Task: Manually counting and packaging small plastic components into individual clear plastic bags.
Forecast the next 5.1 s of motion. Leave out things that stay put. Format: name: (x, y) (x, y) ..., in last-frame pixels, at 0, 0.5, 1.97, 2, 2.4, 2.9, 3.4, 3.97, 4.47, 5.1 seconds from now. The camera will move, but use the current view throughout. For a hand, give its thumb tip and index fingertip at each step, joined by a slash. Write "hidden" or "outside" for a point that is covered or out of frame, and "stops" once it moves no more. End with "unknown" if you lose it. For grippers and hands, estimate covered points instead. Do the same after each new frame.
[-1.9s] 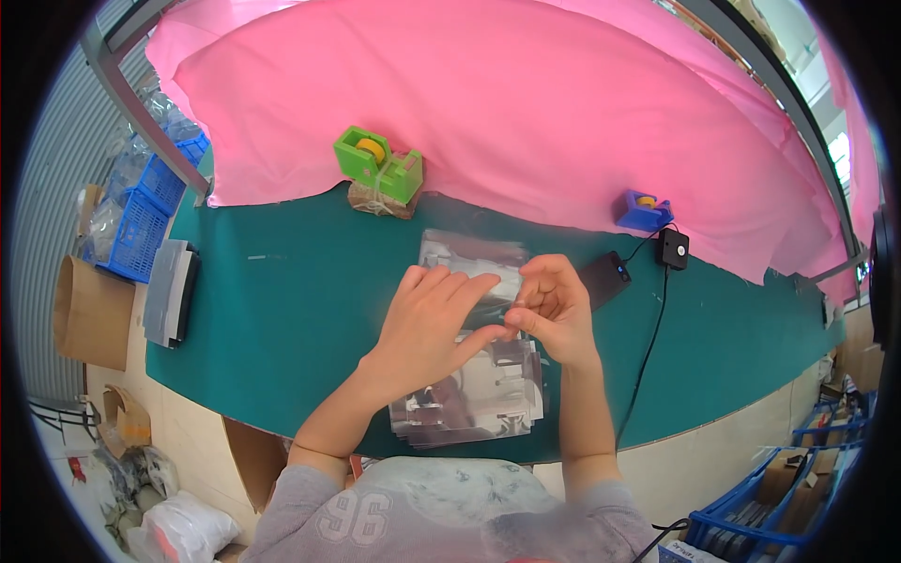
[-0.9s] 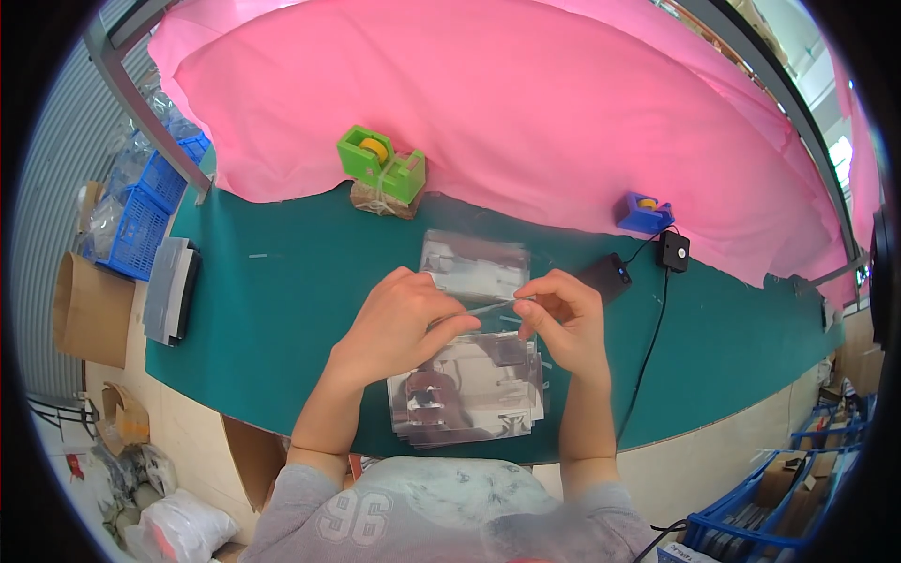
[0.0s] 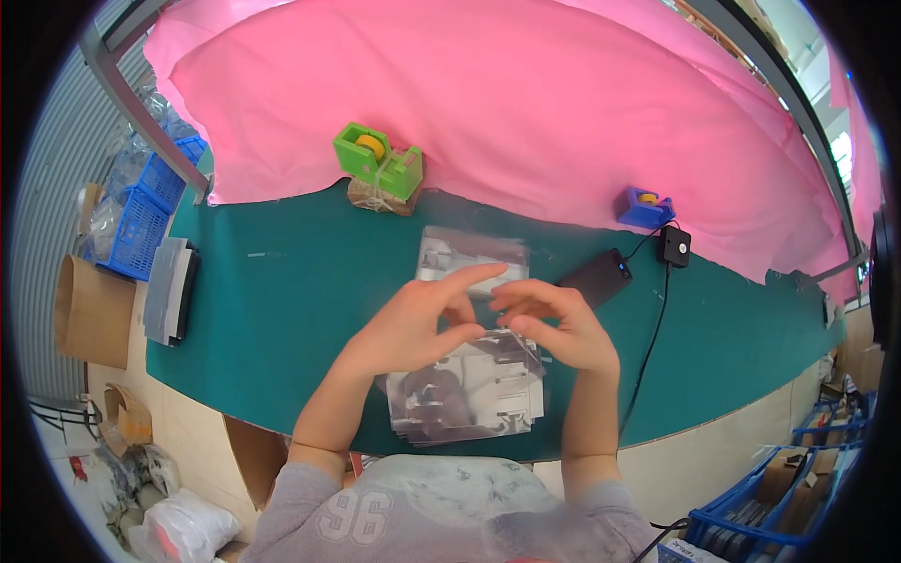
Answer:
clear plastic sheet: (481, 315) (447, 321) (442, 326) (442, 326) (470, 332) (481, 345) (517, 337) (532, 334) (540, 330) (538, 329)
left hand: (474, 332)/(496, 263) (501, 318)/(507, 265) (490, 321)/(499, 289) (490, 323)/(500, 293) (501, 322)/(501, 301) (510, 336)/(516, 312) (505, 329)/(503, 311) (490, 334)/(495, 311) (479, 327)/(481, 306) (478, 324)/(477, 306)
right hand: (514, 318)/(506, 294) (518, 301)/(534, 271) (515, 313)/(507, 297) (514, 313)/(508, 298) (536, 309)/(539, 298) (542, 310)/(547, 300) (570, 302)/(572, 291) (586, 288)/(590, 279) (606, 288)/(609, 283) (609, 291)/(612, 282)

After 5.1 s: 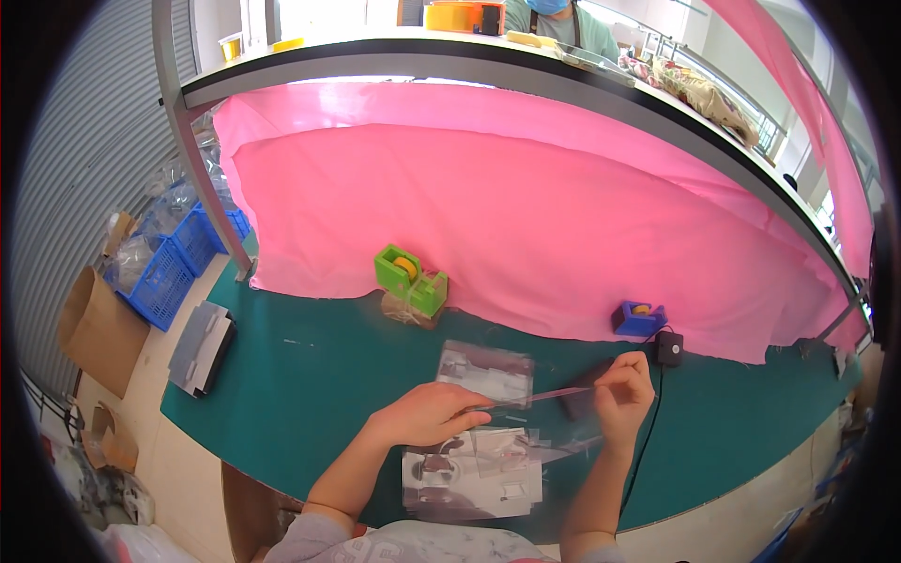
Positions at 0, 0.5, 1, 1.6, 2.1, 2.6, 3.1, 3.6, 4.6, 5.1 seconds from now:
clear plastic sheet: (538, 424) (537, 425) (536, 425) (539, 422) (524, 401) (498, 359) (488, 376) (478, 377) (479, 368) (479, 368)
left hand: (487, 419)/(487, 406) (487, 419)/(486, 410) (485, 419)/(484, 412) (486, 418)/(485, 411) (480, 408)/(478, 397) (456, 387)/(460, 372) (459, 400)/(459, 401) (457, 400)/(460, 402) (455, 396)/(454, 393) (473, 404)/(479, 376)

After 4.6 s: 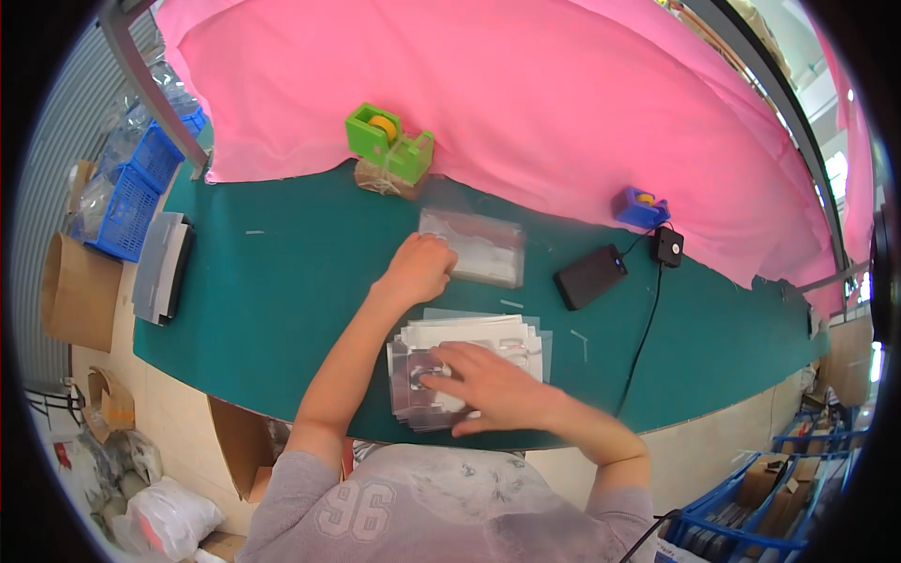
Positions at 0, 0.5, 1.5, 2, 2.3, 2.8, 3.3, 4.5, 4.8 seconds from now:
clear plastic sheet: (466, 370) (467, 368) (471, 324) (480, 336) (483, 330) (492, 307) (480, 296) (446, 341) (455, 341)
left hand: (442, 277)/(442, 273) (473, 288)/(479, 252) (486, 310)/(494, 278) (481, 335)/(470, 306) (472, 326)/(470, 299) (454, 300)/(456, 275) (460, 300)/(488, 266) (502, 323)/(506, 294) (512, 320)/(512, 299)
right hand: (456, 417)/(430, 376) (489, 356)/(479, 349) (505, 299)/(505, 288) (524, 300)/(520, 296) (534, 293)/(528, 288) (558, 277)/(553, 276) (525, 294)/(524, 272) (521, 310)/(519, 293) (527, 309)/(527, 297)

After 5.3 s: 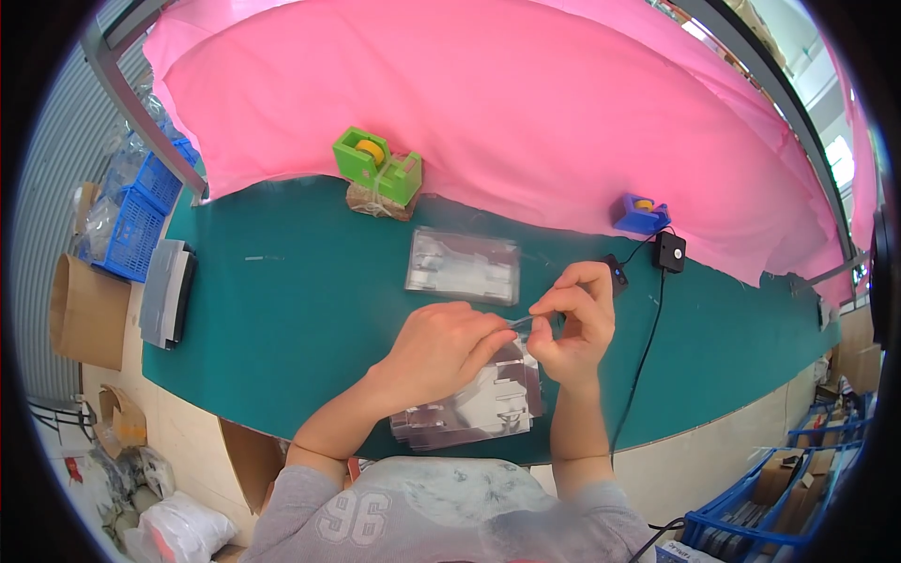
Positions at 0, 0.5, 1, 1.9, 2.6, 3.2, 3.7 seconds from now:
clear plastic sheet: (476, 359) (499, 341) (507, 339) (536, 331) (539, 324) (491, 333) (462, 307)
left hand: (505, 338)/(503, 326) (509, 328)/(508, 311) (515, 332)/(509, 320) (504, 342)/(496, 321) (490, 340)/(486, 315) (449, 311)/(460, 288) (480, 308)/(481, 249)
right hand: (539, 320)/(538, 307) (560, 306)/(562, 297) (582, 304)/(583, 293) (613, 299)/(615, 289) (618, 292)/(618, 288) (555, 349)/(546, 338) (503, 305)/(500, 266)

